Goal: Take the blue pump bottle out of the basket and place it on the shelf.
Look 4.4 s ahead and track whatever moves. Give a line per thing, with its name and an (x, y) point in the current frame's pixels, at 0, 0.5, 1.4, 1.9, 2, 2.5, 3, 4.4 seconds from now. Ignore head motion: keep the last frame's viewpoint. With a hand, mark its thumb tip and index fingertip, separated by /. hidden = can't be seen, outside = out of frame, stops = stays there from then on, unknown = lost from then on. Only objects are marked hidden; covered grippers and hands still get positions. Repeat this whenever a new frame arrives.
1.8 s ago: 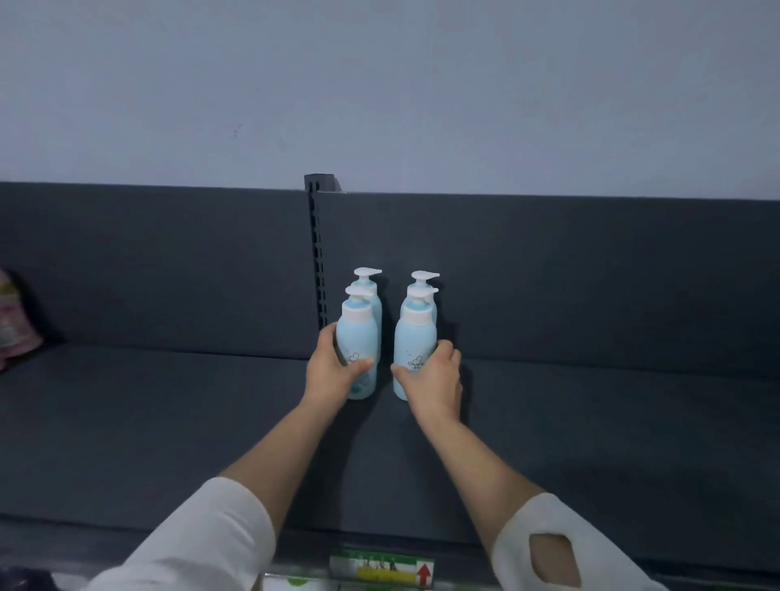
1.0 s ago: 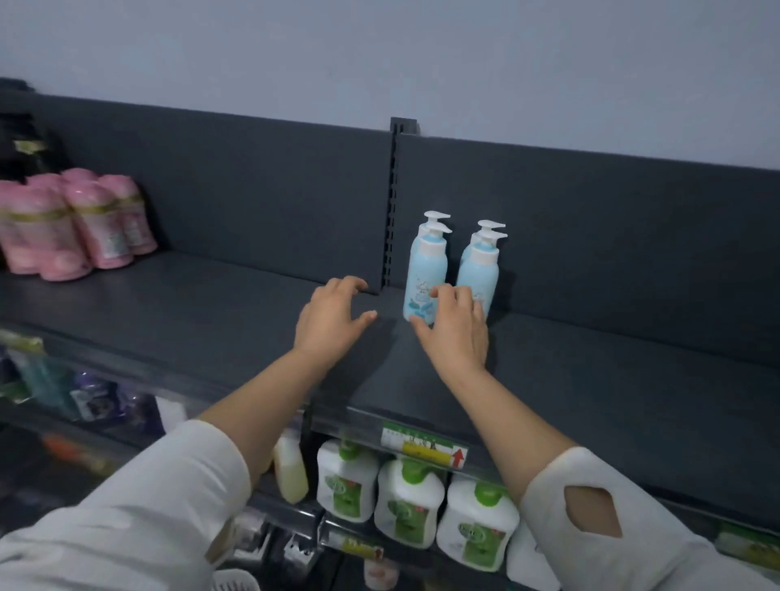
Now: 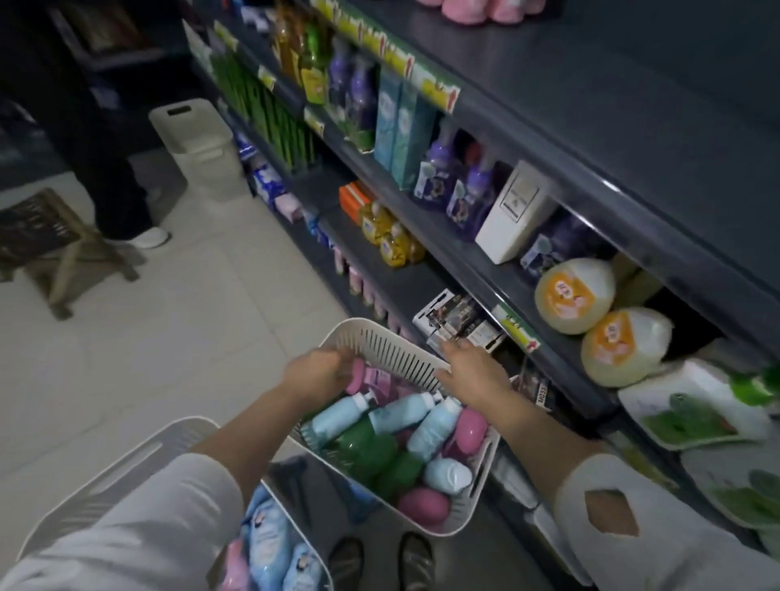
light blue pump bottle: (338, 418) (350, 409) (357, 395) (403, 286) (448, 261) outside outside outside
light blue pump bottle: (402, 413) (398, 412) (408, 393) (489, 304) (544, 279) outside outside outside
left hand: (354, 372)/(354, 356) (348, 420)/(339, 403) (360, 419)/(345, 391) (422, 304)/(399, 260) (469, 274)/(442, 222) outside outside (454, 234)/(454, 222)
right hand: (436, 367)/(442, 347) (401, 407)/(410, 419) (391, 385)/(417, 397) (461, 304)/(503, 300) (509, 274)/(556, 273) outside outside (553, 250)/(566, 222)

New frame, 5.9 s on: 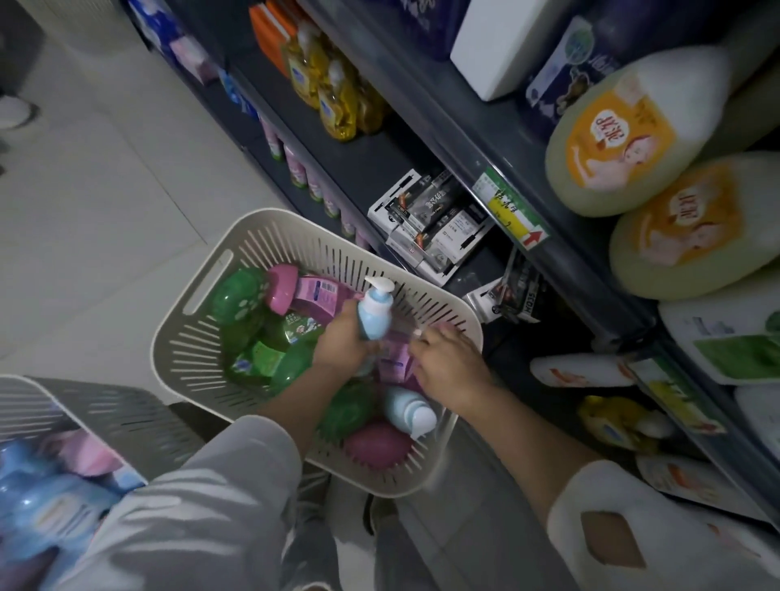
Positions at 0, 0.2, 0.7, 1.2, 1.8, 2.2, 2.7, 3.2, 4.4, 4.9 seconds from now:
light blue pump bottle: (373, 319) (355, 320) (336, 331) (320, 322) (320, 234) hidden hidden hidden hidden hidden
light blue pump bottle: (408, 411) (401, 410) (391, 386) (381, 354) (408, 289) hidden hidden hidden hidden hidden
left hand: (380, 346)/(363, 311) (363, 344)/(349, 303) (347, 356)/(336, 310) (332, 344)/(319, 301) (343, 281)/(333, 204) unknown
right hand: (416, 360)/(412, 346) (390, 413)/(408, 391) (407, 373)/(399, 361) (379, 340)/(389, 313) (406, 264)/(434, 228) unknown

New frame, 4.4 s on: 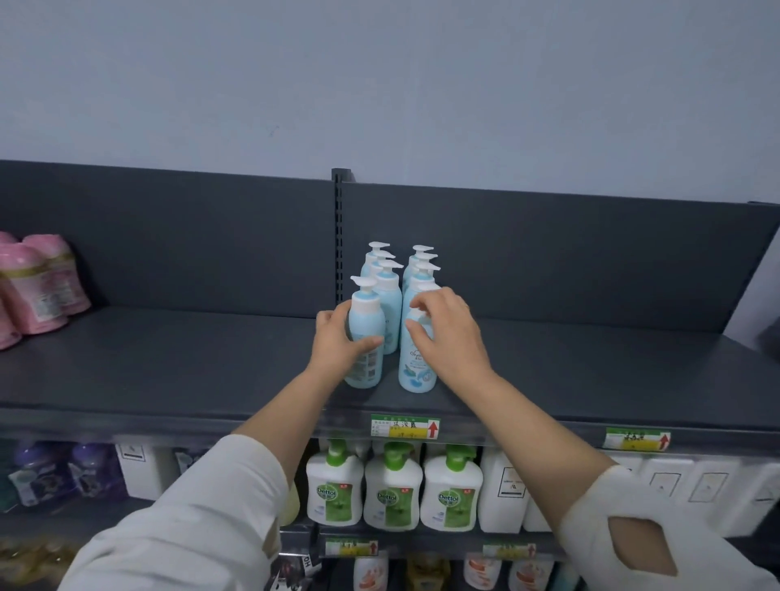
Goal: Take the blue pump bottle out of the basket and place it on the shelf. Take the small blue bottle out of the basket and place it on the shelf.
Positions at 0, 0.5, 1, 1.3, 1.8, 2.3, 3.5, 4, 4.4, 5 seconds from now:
left hand: (379, 334)/(360, 299) (382, 333)/(362, 308) (387, 330)/(380, 307) (378, 330)/(371, 306) (153, 423)/(152, 419) outside outside outside outside unknown
right hand: (411, 317)/(413, 302) (366, 285)/(355, 276) (365, 287)/(399, 281) (358, 286)/(381, 279) (179, 375)/(183, 356) outside outside outside outside outside

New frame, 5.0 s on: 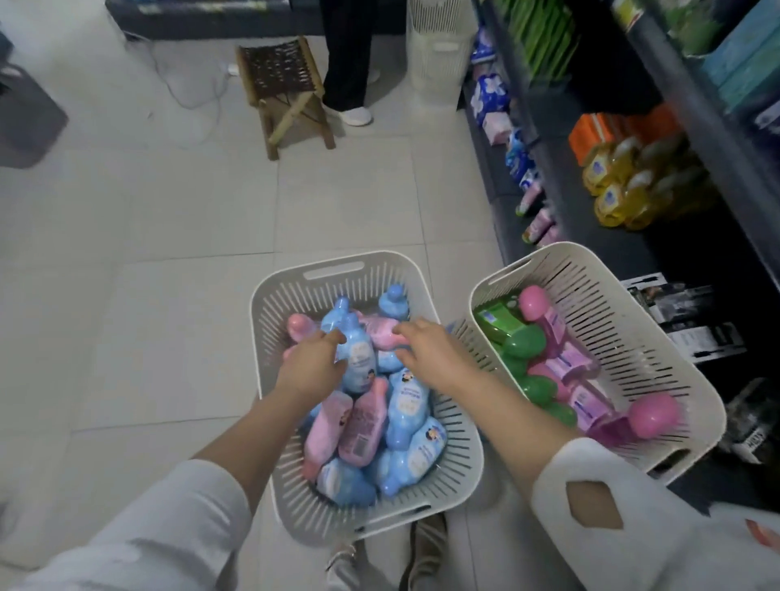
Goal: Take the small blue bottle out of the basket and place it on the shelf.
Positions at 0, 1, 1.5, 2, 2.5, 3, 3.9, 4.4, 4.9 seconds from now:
small blue bottle: (351, 347) (343, 330) (346, 342) (460, 314) hidden hidden hidden hidden hidden
small blue bottle: (407, 405) (391, 351) (397, 349) (529, 316) hidden hidden hidden hidden hidden
left hand: (342, 359)/(340, 338) (356, 340)/(335, 308) (355, 351)/(350, 322) (481, 334)/(495, 273) unknown
right hand: (400, 347)/(396, 328) (378, 348)/(405, 334) (378, 343)/(408, 328) (513, 301)/(560, 277) unknown

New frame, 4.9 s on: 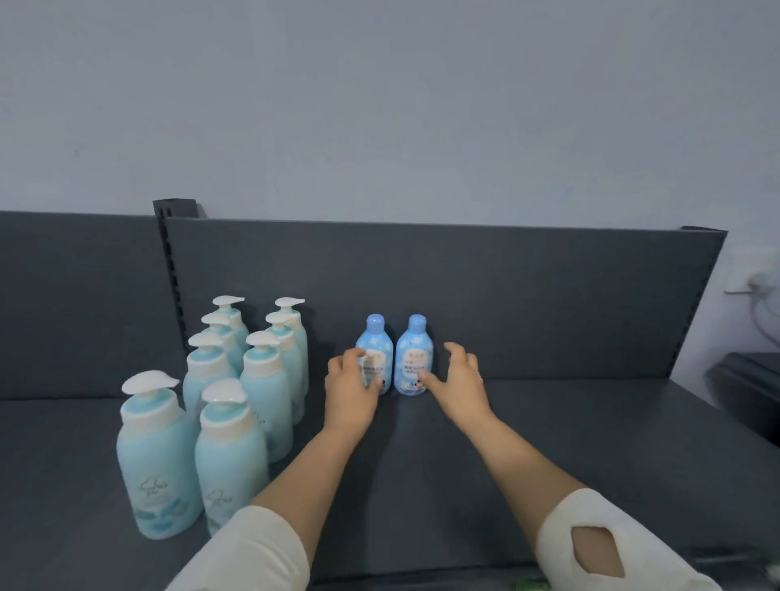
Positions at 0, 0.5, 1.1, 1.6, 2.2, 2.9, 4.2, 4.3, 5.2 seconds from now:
left hand: (375, 380)/(363, 351) (373, 476)/(369, 450) unknown
right hand: (418, 372)/(446, 342) (409, 466)/(416, 428) outside unknown

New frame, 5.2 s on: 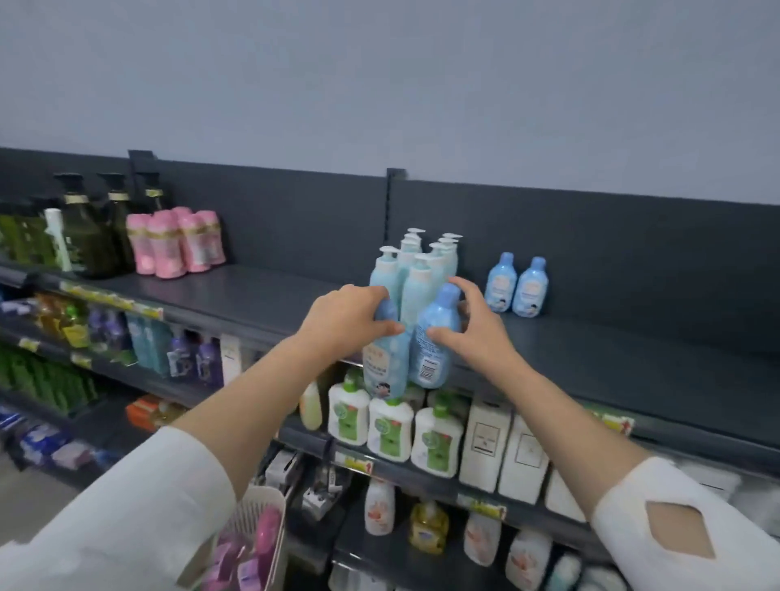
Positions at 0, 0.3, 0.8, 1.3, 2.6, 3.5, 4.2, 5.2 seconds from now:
small blue bottle: (385, 353) (508, 332) (497, 300) (498, 297) (505, 290) hidden hidden hidden
small blue bottle: (436, 338) (554, 329) (548, 309) (538, 302) (537, 293) hidden hidden hidden
left hand: (402, 322)/(381, 308) (527, 304)/(506, 293) (513, 274)/(498, 268) (515, 269)/(497, 265) (508, 273)/(498, 261) outside/(66, 589) outside outside
right hand: (426, 329)/(444, 278) (543, 319)/(557, 292) (537, 295)/(562, 289) (522, 292)/(544, 281) (545, 301)/(558, 292) (206, 527)/(217, 503) outside outside

